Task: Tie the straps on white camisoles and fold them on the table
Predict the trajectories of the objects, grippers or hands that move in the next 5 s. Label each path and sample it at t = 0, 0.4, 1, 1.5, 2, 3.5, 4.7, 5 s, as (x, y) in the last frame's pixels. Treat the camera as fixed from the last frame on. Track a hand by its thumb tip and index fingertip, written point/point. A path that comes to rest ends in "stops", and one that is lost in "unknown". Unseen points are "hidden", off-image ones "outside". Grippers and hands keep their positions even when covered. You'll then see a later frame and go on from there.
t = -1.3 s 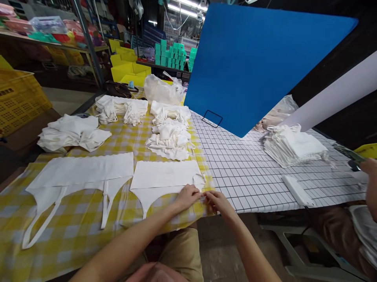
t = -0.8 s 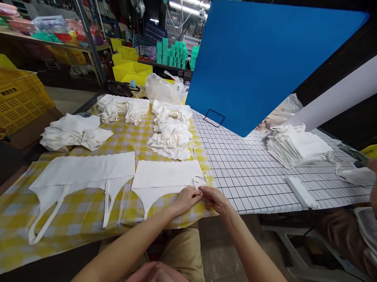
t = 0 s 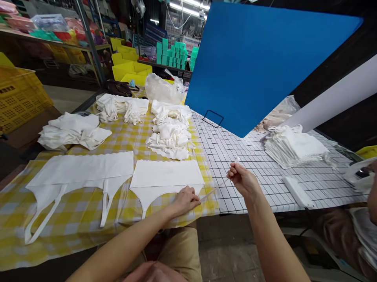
left hand: (200, 202)/(200, 205) (200, 198)/(202, 200) (202, 188)/(203, 189) (191, 188)/(187, 191) (181, 184)/(184, 182) (182, 179)/(185, 181) (143, 196)/(153, 185) (139, 201)/(145, 189)
right hand: (233, 162)/(232, 165) (234, 165)/(231, 170) (202, 186)/(201, 194) (194, 191)/(190, 187) (192, 183)/(191, 187) (189, 177)/(189, 182) (206, 223)/(208, 222) (142, 238)/(145, 229)

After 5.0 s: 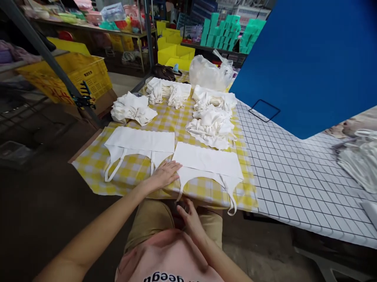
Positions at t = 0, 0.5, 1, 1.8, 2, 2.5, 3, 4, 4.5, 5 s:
left hand: (177, 177)/(183, 168) (177, 174)/(182, 168) (186, 182)/(193, 170) (211, 194)/(210, 201) (206, 185)/(205, 196) (199, 180)/(198, 190) (192, 164)/(193, 167) (192, 163)/(193, 164) (190, 164)/(192, 165) (185, 168)/(192, 165)
right hand: (179, 207)/(180, 201) (200, 228)/(198, 238) (235, 204)/(229, 198) (210, 184)/(215, 195) (211, 179)/(209, 180) (204, 182)/(197, 183) (201, 170)/(199, 171) (201, 163)/(195, 165) (196, 162)/(194, 161) (192, 196)/(189, 187)

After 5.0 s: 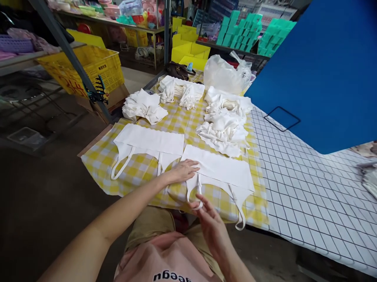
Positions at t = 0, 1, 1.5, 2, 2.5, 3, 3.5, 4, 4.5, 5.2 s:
white camisole: (217, 171) (214, 169) (248, 140) (217, 188) (224, 189) (153, 169) (151, 143) (153, 143) (154, 141) (150, 143)
white camisole: hidden hidden hidden hidden hidden hidden hidden hidden (227, 129) (256, 139)
left hand: (193, 173)/(200, 170) (187, 151)/(187, 150) (201, 125)/(200, 123) (175, 184)/(180, 188) (180, 173)/(186, 177) (93, 135)/(98, 134) (123, 125)/(123, 131) (127, 126)/(125, 130) (141, 129)/(137, 123) (237, 158)/(228, 156)
right hand: (201, 206)/(197, 195) (244, 170)/(248, 169) (288, 154)/(284, 150) (255, 219)/(251, 217) (269, 213)/(260, 208) (212, 169)/(216, 182) (182, 137)/(185, 142) (182, 137)/(182, 139) (231, 125)/(226, 121) (300, 97)/(288, 111)

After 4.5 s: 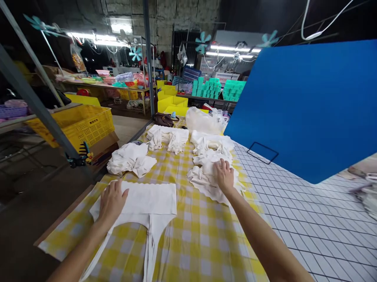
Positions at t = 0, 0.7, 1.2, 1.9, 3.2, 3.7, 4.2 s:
white camisole: (141, 203) (135, 212) stops
white camisole: (217, 175) (248, 205) (216, 244) (214, 245) (250, 276) outside (231, 262)
left hand: (126, 189)/(122, 182) (237, 229)/(226, 222) (200, 230)/(196, 225) outside (223, 274)/(215, 266) (257, 266)/(238, 262) (248, 240)/(237, 239)
right hand: (220, 170)/(214, 166) (272, 169)/(267, 177) (240, 233)/(238, 226) (248, 240)/(241, 239) (300, 260)/(292, 259) (263, 244)/(250, 221) (249, 248)/(225, 250)

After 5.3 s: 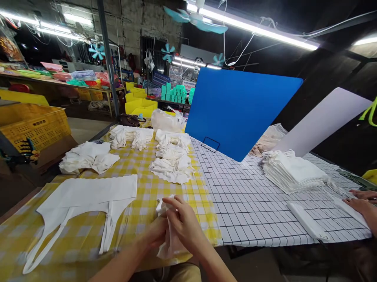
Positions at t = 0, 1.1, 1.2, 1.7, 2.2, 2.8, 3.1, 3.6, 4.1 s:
white camisole: (169, 231) (163, 202) (161, 203) (169, 204) (175, 204) (184, 210) (179, 214) (171, 214) (168, 213)
left hand: (179, 209)/(183, 216) (157, 197)/(157, 205) (163, 202)/(159, 214) (179, 221)/(184, 217) (176, 217)/(175, 224) (152, 219)/(152, 224) (145, 219)/(155, 211) (166, 210)/(157, 214) (142, 207)/(150, 209)
right hand: (171, 211)/(160, 200) (185, 205)/(184, 187) (182, 209)/(182, 195) (178, 216)/(175, 211) (195, 214)/(189, 205) (216, 194)/(214, 187) (212, 195)/(209, 191) (169, 207)/(165, 196) (170, 219)/(172, 226)

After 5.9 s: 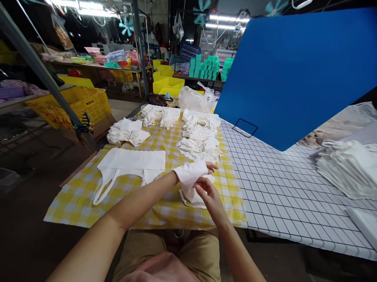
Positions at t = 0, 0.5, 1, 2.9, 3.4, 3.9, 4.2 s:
white camisole: (193, 180) (195, 179) (199, 178) (193, 180) (214, 220) (216, 206) (198, 189)
right hand: (201, 185)/(201, 185) (205, 176)/(203, 176) (213, 172)/(211, 174) (228, 180)/(237, 187) (302, 269)/(308, 262) (271, 192)/(277, 199) (224, 180)/(230, 182)

